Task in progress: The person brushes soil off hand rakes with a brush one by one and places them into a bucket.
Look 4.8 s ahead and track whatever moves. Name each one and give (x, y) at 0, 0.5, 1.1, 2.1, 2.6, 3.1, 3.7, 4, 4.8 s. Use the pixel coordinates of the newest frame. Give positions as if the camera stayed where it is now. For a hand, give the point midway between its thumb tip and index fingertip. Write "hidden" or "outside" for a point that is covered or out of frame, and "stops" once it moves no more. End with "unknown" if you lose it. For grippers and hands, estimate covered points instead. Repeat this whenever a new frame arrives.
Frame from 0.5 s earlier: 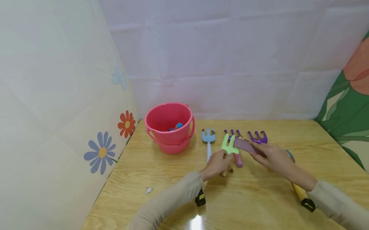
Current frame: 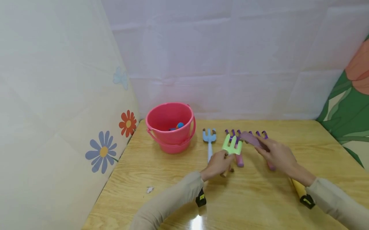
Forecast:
light green hand rake with wooden handle: (229, 156) (230, 155) (232, 157) (229, 154) (227, 152) (225, 149) (220, 144) (218, 142) (207, 126)
left hand: (235, 160) (236, 160) (238, 162) (235, 159) (233, 157) (231, 154) (226, 149) (222, 146) (210, 130)

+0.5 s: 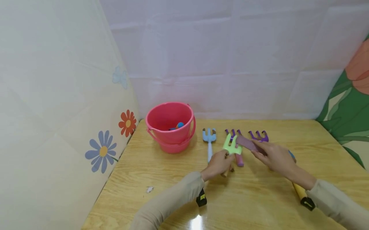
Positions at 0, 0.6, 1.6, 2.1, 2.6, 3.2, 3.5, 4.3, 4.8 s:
purple brush: (250, 144) (252, 143) (256, 141) (256, 141) (256, 143) (256, 144) stops
light green hand rake with wooden handle: (230, 155) (232, 157) (229, 153) (227, 152) (225, 149) (220, 144) (218, 142) (207, 126) (199, 119)
left hand: (236, 160) (238, 162) (235, 158) (233, 157) (231, 153) (226, 148) (222, 146) (210, 130) (204, 122)
right hand: (256, 147) (259, 145) (262, 144) (262, 145) (262, 146) (262, 147) stops

